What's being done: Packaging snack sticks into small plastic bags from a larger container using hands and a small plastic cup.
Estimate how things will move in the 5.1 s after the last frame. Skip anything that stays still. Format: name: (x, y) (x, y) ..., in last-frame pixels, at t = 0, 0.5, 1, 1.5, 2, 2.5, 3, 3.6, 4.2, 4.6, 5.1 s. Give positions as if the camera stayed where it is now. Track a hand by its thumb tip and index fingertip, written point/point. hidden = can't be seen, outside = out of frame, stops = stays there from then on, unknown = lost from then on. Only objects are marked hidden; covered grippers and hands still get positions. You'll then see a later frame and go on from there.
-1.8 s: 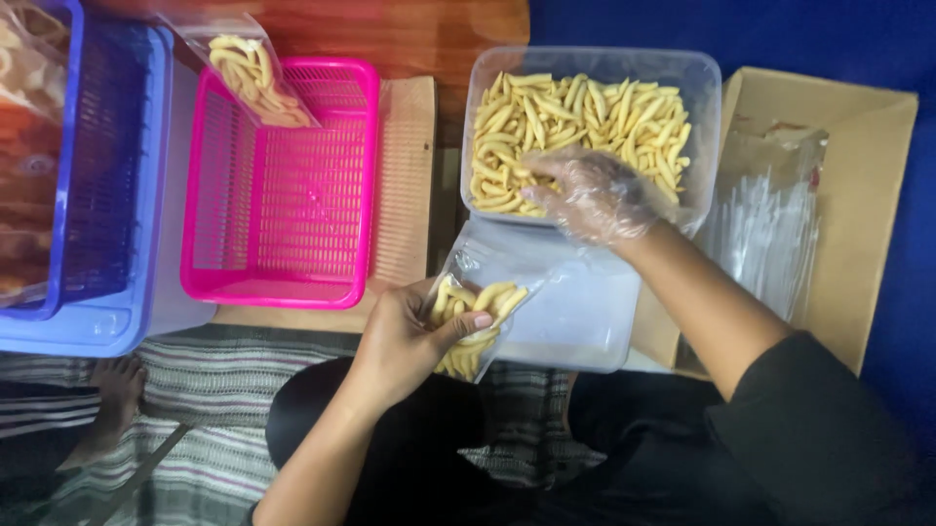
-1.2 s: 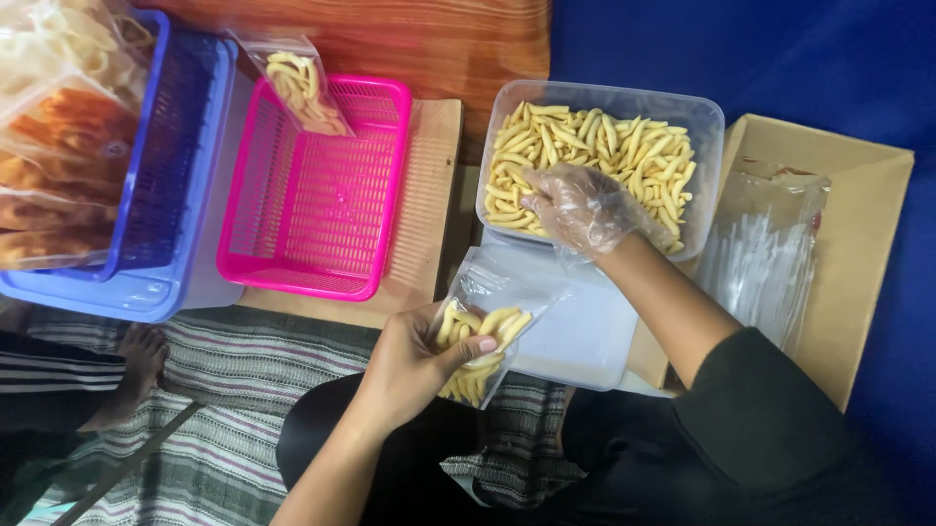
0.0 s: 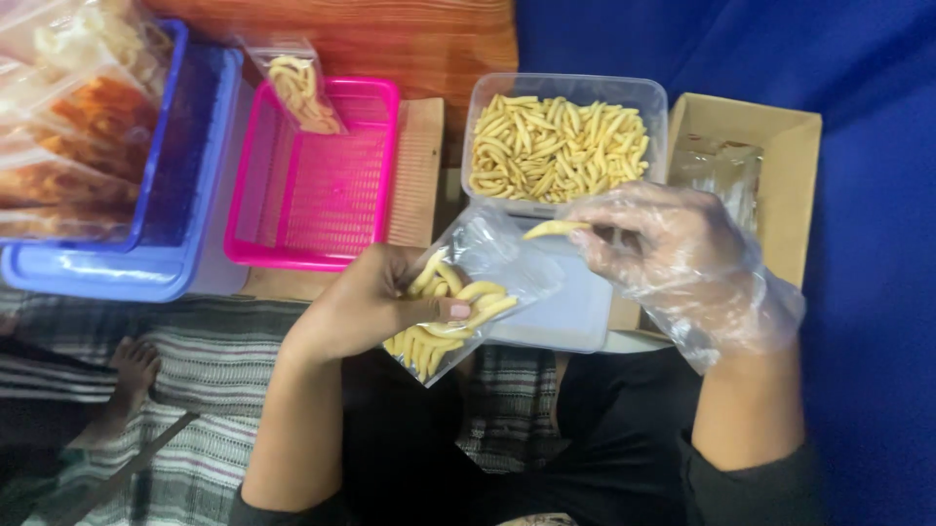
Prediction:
small clear zip bag of snack sticks: (459, 300) (464, 292) (467, 299) (461, 303) (451, 281) (448, 284) (448, 285) (453, 289) (453, 295) (459, 306) (460, 304)
yellow snack stick: (553, 228) (538, 245) (524, 262) (492, 284) (478, 255) (479, 262) (472, 260) (463, 254) (460, 255) hidden hidden
left hand: (470, 318)/(464, 309) (475, 316)/(472, 304) (474, 325)/(460, 315) (469, 328)/(442, 320) (461, 300)/(460, 287) (462, 309)/(459, 297) (461, 312)/(456, 301) (466, 308)/(465, 294) (473, 272)/(450, 275) (471, 255)/(459, 289) (479, 256)/(474, 284)
right hand: (574, 241)/(572, 213) (560, 265)/(549, 233) (553, 277)/(539, 244) (513, 256)/(530, 241) (551, 243)/(536, 237) (526, 260)/(505, 249) (520, 261)/(496, 246) (499, 282)/(477, 255) (500, 286)/(474, 271) (497, 301)/(481, 292) (486, 301)/(488, 279)

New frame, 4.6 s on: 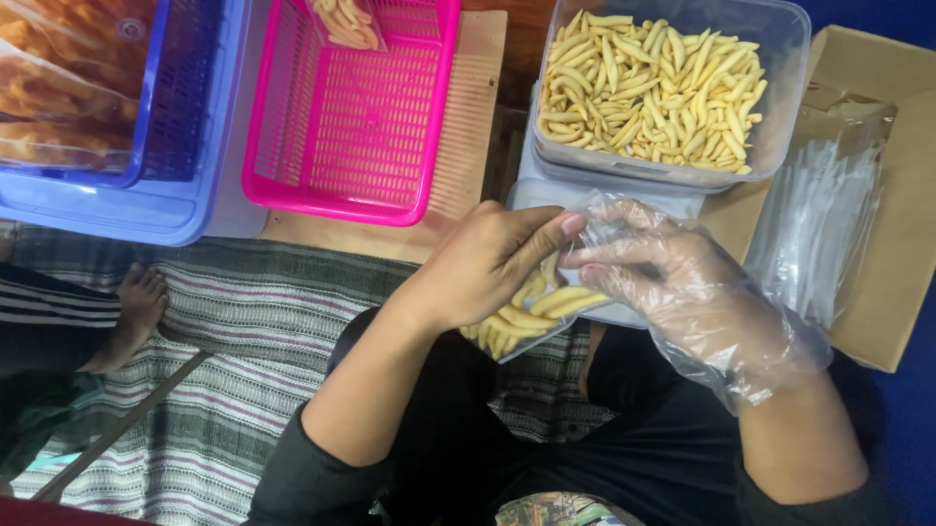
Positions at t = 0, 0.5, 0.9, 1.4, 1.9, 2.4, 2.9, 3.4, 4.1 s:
small clear zip bag of snack sticks: (541, 283) (541, 280) (542, 285) (543, 269) (543, 250) (515, 215) (517, 212) (516, 204) (507, 238)
yellow snack stick: hidden hidden hidden (553, 225) (552, 223) (520, 184) (525, 185) (522, 170) (520, 202)
yellow snack stick: hidden hidden hidden hidden hidden hidden hidden (602, 81) (607, 196)
left hand: (574, 225)/(545, 264) (583, 227)/(561, 257) (587, 230)/(562, 270) (573, 239)/(559, 251) (564, 276)/(561, 239) (522, 231)/(529, 183) (525, 233)/(536, 170) (535, 218)/(541, 151) (528, 259)/(538, 199)
right hand: (586, 280)/(563, 266) (570, 278)/(574, 251) (574, 274)/(564, 250) (568, 282)/(566, 239) (579, 266)/(570, 238) (651, 122)/(642, 110) (566, 138)/(559, 123) (611, 99)/(620, 88) (611, 194)/(605, 179)

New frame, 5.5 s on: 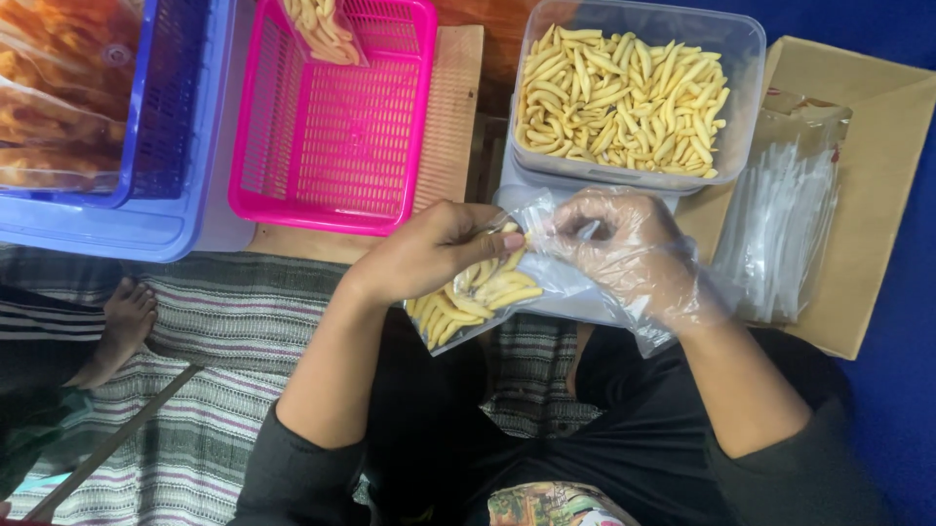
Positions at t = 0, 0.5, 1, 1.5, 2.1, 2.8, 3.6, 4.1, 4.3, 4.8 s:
small clear zip bag of snack sticks: (486, 278) (494, 279) (501, 270) (474, 246) (485, 211) (489, 210) (480, 221) (480, 194) (484, 200) (514, 242)
curved yellow snack stick: hidden hidden hidden hidden hidden hidden hidden hidden (582, 76) (618, 169)
left hand: (516, 245)/(505, 262) (530, 254)/(518, 261) (531, 299)/(533, 254) (506, 263)/(500, 219) (515, 230)/(505, 194) (510, 233)/(496, 198) (500, 234)/(501, 197) (507, 192)/(494, 146) (523, 208)/(505, 163) (553, 261)/(548, 204)
right hand: (547, 239)/(546, 230) (546, 244)/(545, 181) (548, 231)/(545, 200) (613, 167)/(608, 153) (573, 138)/(560, 114) (544, 120)/(550, 101) (555, 122)/(551, 120) (583, 92)/(575, 75) (601, 87)/(596, 86) (656, 175)/(643, 152)

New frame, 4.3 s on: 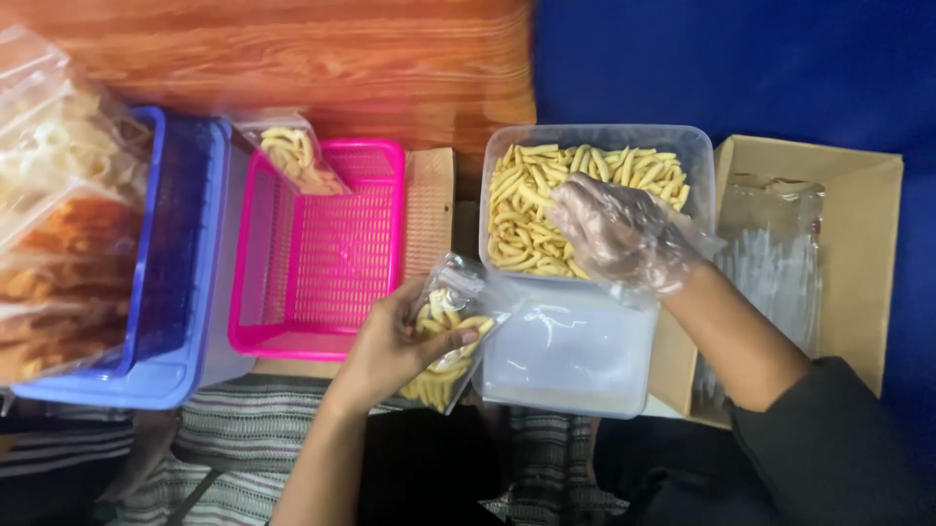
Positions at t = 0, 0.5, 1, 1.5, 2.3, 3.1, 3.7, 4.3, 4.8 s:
small clear zip bag of snack sticks: (450, 336) (471, 396) (481, 415) (464, 422) (469, 429) (455, 439) (457, 438) (455, 421) (460, 425)
curved yellow snack stick: (538, 200) (561, 320) (536, 384) (515, 396) (501, 403) (501, 415) (526, 418) (515, 393) (488, 410)
left hand: (487, 344)/(470, 295) (509, 415)/(500, 356) (522, 440)/(517, 363) (501, 447)/(503, 377) (511, 441)/(515, 377) (489, 423)/(501, 391) (484, 437)/(493, 414) (479, 409)/(485, 392) (481, 377)/(447, 398)
right hand: (556, 210)/(553, 206) (595, 328)/(583, 301) (563, 372)/(580, 374) (540, 389)/(530, 364) (525, 398)/(528, 393) (521, 414)/(515, 405) (558, 435)/(524, 400) (559, 401)/(513, 379) (533, 405)/(499, 395)

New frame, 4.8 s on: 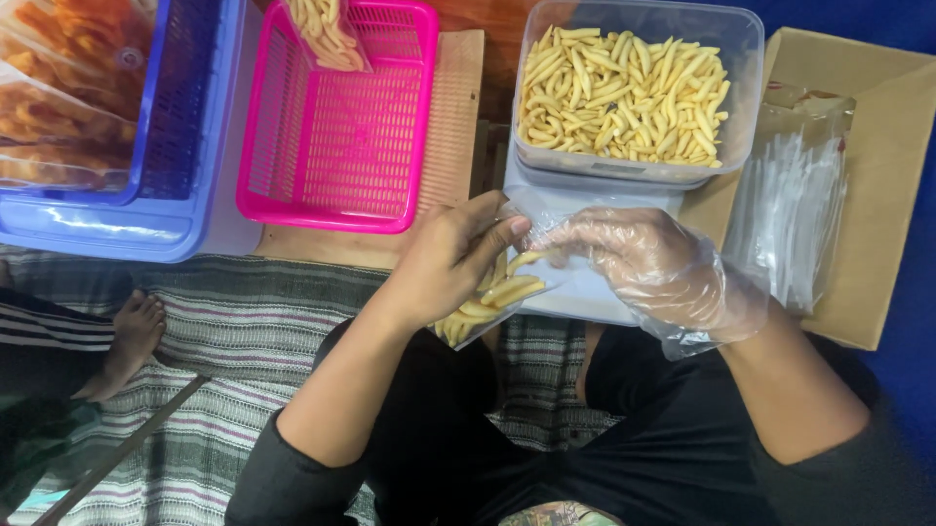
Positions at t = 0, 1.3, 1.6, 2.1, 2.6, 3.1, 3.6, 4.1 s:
small clear zip bag of snack sticks: (494, 275) (501, 266) (501, 261) (508, 261) (502, 222) (506, 211) (489, 209) (488, 222)
curved yellow snack stick: (525, 260) (530, 260) (548, 241) (544, 245) (530, 206) (532, 201) (519, 193) (518, 202)
long yellow snack stick: hidden hidden hidden hidden hidden hidden (580, 71) (562, 109)
left hand: (522, 224)/(483, 247) (506, 210)/(511, 234) (541, 259)/(529, 226) (542, 275)/(537, 264) (530, 236)/(527, 216) (528, 225)/(525, 204) (521, 223)/(519, 201) (519, 230)/(518, 202)
right hand: (573, 257)/(539, 244) (563, 260)/(547, 250) (576, 244)/(570, 219) (576, 239)/(569, 218) (621, 139)/(608, 117) (602, 102)/(597, 68) (599, 87)/(594, 84) (590, 118)/(586, 108)

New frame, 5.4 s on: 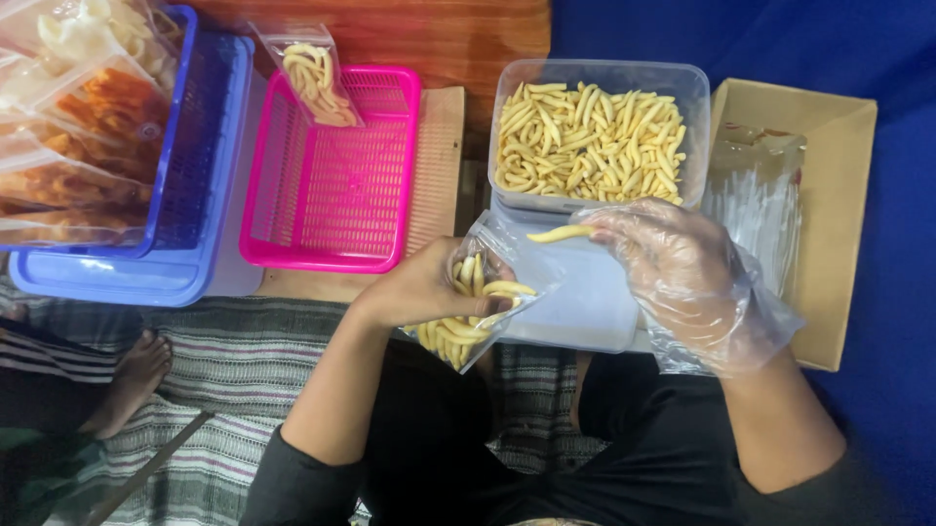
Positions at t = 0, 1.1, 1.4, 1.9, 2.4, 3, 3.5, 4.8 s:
small clear zip bag of snack sticks: (474, 295) (474, 303) (471, 308) (471, 313) (458, 312) (463, 296) (475, 260) (483, 253)
long yellow snack stick: (560, 234) (511, 271) (511, 279) (500, 282) (472, 281) (474, 257) (478, 247) (488, 238)
left hand: (503, 310)/(505, 285) (505, 319)/(504, 299) (505, 324)/(503, 304) (503, 337)/(503, 304) (502, 323)/(490, 302) (509, 288)/(496, 282) (490, 286)/(478, 271) (502, 271)/(485, 259)
right hand: (599, 238)/(587, 221) (543, 271)/(550, 267) (546, 284)/(535, 272) (505, 267)/(516, 246) (505, 265)/(487, 261) (515, 265)/(500, 250) (528, 233)/(517, 251) (528, 181)/(523, 166)

